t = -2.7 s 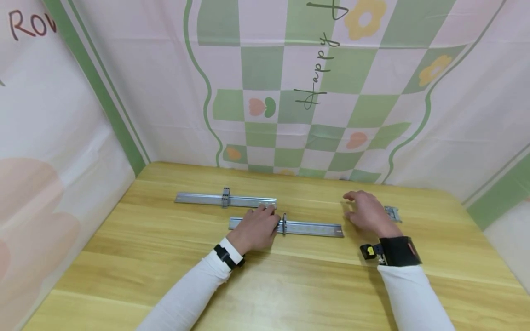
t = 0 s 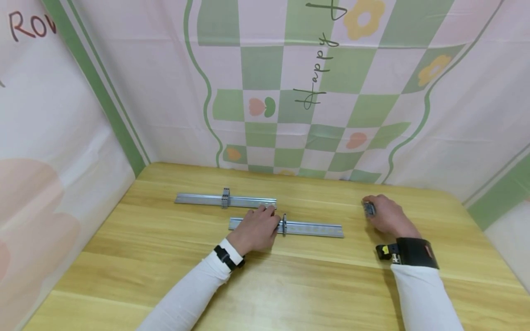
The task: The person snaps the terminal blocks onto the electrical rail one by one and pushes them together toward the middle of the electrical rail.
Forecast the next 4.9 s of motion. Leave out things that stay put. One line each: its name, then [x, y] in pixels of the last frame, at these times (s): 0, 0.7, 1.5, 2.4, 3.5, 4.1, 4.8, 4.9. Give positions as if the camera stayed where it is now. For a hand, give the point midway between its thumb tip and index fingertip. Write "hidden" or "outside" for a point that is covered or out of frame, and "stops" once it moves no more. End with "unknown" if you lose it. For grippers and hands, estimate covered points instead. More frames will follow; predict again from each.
small gray terminal block: [369, 209] [368, 207] [365, 205] [365, 206] [362, 204] [359, 204] [352, 203] [352, 203]
right hand: [378, 209] [373, 207] [371, 208] [370, 208] [367, 203] [364, 204] [359, 202] [358, 202]

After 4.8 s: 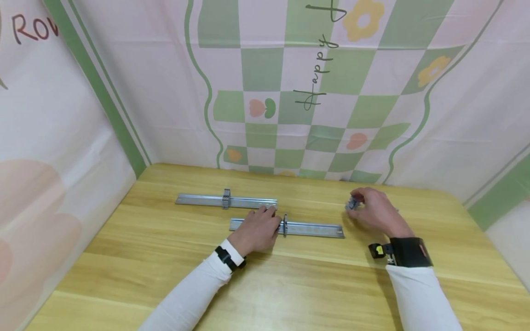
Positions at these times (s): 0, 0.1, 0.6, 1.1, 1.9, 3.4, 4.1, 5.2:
small gray terminal block: [353, 203] [352, 203] [349, 203] [342, 204] [338, 204] [324, 210] [317, 212] [308, 218]
right hand: [359, 203] [359, 202] [355, 204] [351, 203] [346, 204] [331, 210] [326, 212] [317, 217]

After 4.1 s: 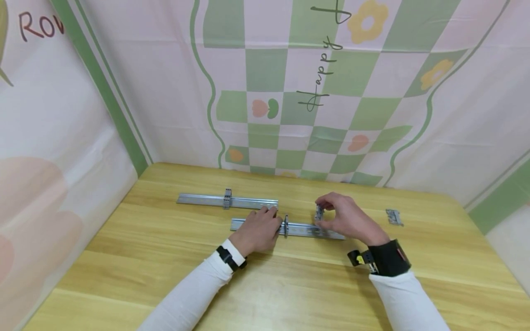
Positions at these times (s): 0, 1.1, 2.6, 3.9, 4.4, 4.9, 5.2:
small gray terminal block: [319, 213] [309, 219] [299, 225] [296, 227] stops
right hand: [327, 213] [318, 218] [309, 225] stops

